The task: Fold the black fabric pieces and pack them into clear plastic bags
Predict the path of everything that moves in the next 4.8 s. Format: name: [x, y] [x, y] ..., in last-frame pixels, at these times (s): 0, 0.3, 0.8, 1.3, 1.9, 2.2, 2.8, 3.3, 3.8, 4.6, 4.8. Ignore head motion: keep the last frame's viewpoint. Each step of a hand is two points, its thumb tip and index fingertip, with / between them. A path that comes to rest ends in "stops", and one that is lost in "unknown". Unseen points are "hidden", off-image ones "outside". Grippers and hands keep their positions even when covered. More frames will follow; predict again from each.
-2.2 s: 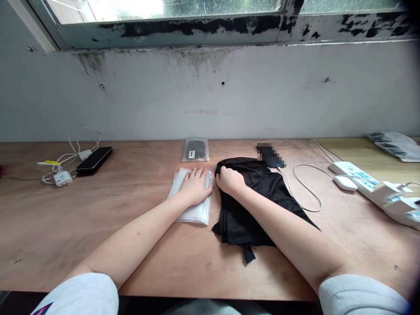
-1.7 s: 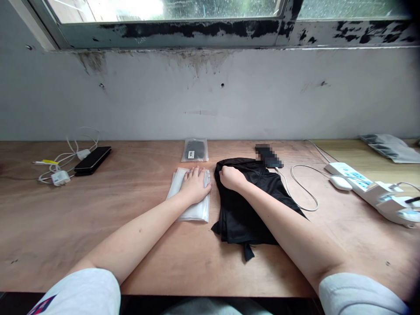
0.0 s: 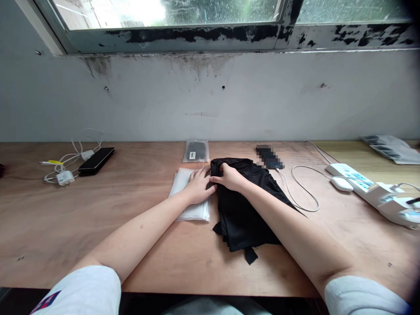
black fabric piece: [241, 208] [241, 201] [258, 166] [259, 168] [283, 161] [264, 178] [241, 202] [237, 203] [215, 196] [208, 189] [206, 188]
left hand: [216, 186]/[217, 172] [215, 183]/[217, 175] [220, 184]/[224, 175] [255, 210]/[230, 162] [268, 223]/[268, 215] [253, 219]/[252, 210] [216, 188]/[211, 189] [213, 180]/[211, 179] [199, 190]/[199, 183] [255, 252]/[255, 230] [259, 245]/[247, 236]
right hand: [212, 179]/[218, 173] [228, 161]/[229, 161] [282, 127]/[269, 128] [282, 124]/[271, 127] [313, 119]/[325, 117] [257, 132]/[257, 130] [221, 176]/[229, 176] [220, 171]/[220, 171] [235, 173]/[232, 162] [227, 172]/[225, 164] [223, 164]/[223, 157]

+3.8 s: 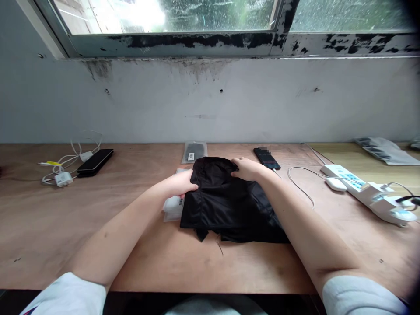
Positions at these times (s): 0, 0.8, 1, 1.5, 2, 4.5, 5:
black fabric piece: [213, 196] [207, 189] [205, 187] [210, 195] [202, 203] [221, 173] [222, 173]
left hand: [197, 190]/[198, 183] [253, 250]/[253, 229] [256, 243]/[244, 234] [200, 226]/[187, 233] [198, 190]/[190, 194] [207, 201]/[214, 181] [207, 198]/[214, 182]
right hand: [233, 174]/[230, 163] [225, 173]/[223, 165] [222, 165]/[221, 158] [218, 163]/[214, 152] [212, 166]/[218, 171] unknown

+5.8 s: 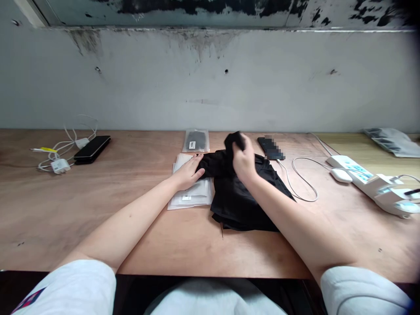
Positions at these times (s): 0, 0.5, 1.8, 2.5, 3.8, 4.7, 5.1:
black fabric piece: [220, 160] [207, 164] [216, 165] [214, 161] [207, 161] [215, 159] [222, 160]
clear plastic bag: [191, 190] [191, 190] [191, 190] [191, 190] [191, 190] [191, 190] [193, 179]
left hand: [204, 170]/[204, 155] [205, 172]/[207, 160] [205, 172]/[208, 162] [207, 174]/[210, 157] [206, 171]/[211, 159] [209, 177]/[213, 157] [214, 181]/[206, 171]
right hand: [234, 143]/[235, 134] [202, 176]/[204, 163] [223, 157]/[225, 157] [218, 160]/[230, 148] [205, 173]/[199, 171] [216, 162]/[217, 161] [224, 160]/[225, 157]

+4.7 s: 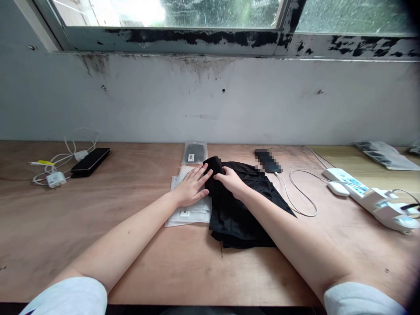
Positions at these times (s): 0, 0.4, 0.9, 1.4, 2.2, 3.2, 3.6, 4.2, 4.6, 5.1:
black fabric piece: [214, 173] [221, 174] [221, 172] [222, 173] [215, 173] [211, 178] [207, 187] [213, 196] [208, 189] [203, 196]
clear plastic bag: [190, 206] [192, 194] [190, 190] [190, 189] [188, 190] [187, 188] [188, 176] [193, 182] [196, 182] [199, 191]
left hand: [208, 191]/[212, 171] [213, 196]/[205, 185] [208, 189]/[202, 188] [208, 189]/[200, 190] [201, 186]/[202, 187] [195, 174]/[199, 174] [200, 175]/[201, 180] [207, 182]/[206, 188] [206, 182]/[205, 190] [207, 185]/[209, 172]
right hand: [215, 176]/[216, 175] [222, 174]/[224, 171] [220, 167]/[219, 167] [221, 168]/[222, 168] [215, 170]/[213, 169] [209, 177]/[206, 171] [203, 188]/[198, 176] [208, 192]/[202, 185] [200, 190]/[195, 177] [203, 187]/[198, 178]

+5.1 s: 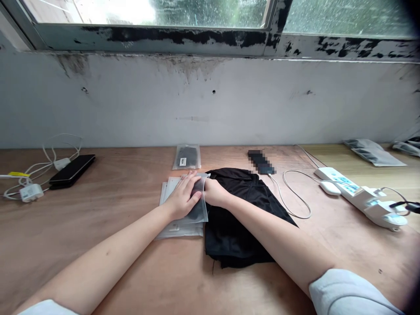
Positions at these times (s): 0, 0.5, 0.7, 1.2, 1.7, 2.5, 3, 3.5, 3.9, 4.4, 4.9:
black fabric piece: [195, 203] [195, 201] [194, 205] [189, 207] [190, 208] [188, 210] [190, 209] [188, 211] [188, 210] [184, 203] [203, 148]
clear plastic bag: [190, 199] [191, 198] [191, 200] [187, 206] [187, 206] [187, 206] [187, 205] [186, 206] [185, 206] [183, 204] [202, 147]
left hand: [199, 192]/[201, 177] [201, 190]/[200, 176] [203, 194]/[202, 180] [203, 200]/[204, 185] [203, 198]/[204, 184] [198, 194]/[200, 184] [198, 194]/[199, 183] [198, 194]/[199, 182] [198, 194]/[201, 183] [169, 174]/[173, 177] [166, 174]/[172, 178]
right hand: [195, 194]/[190, 184] [197, 197]/[190, 191] [209, 184]/[207, 188] [207, 182]/[204, 181] [207, 190]/[205, 193] [202, 204]/[194, 182] [202, 205]/[194, 179] [204, 217]/[194, 183] unknown

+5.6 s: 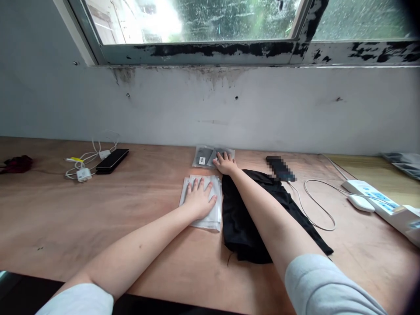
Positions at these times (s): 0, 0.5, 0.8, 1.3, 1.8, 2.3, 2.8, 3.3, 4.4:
black fabric piece: [251, 216] [251, 216] [255, 218] [256, 217] [253, 217] [247, 210] [244, 208] [235, 217] [232, 218]
left hand: [216, 196]/[212, 183] [217, 200]/[217, 190] [226, 219]/[226, 197] [222, 214]/[222, 196] [222, 201]/[223, 198] [223, 207]/[218, 191] [221, 218]/[230, 206] [208, 227]/[203, 227] [222, 213]/[211, 219]
right hand: [213, 159]/[218, 152] [215, 161]/[219, 153] [221, 174]/[228, 177] [229, 179]/[232, 184] [228, 165]/[230, 175] [249, 180]/[246, 170] [254, 189]/[243, 172] [245, 187]/[240, 174] [237, 164]/[239, 158]

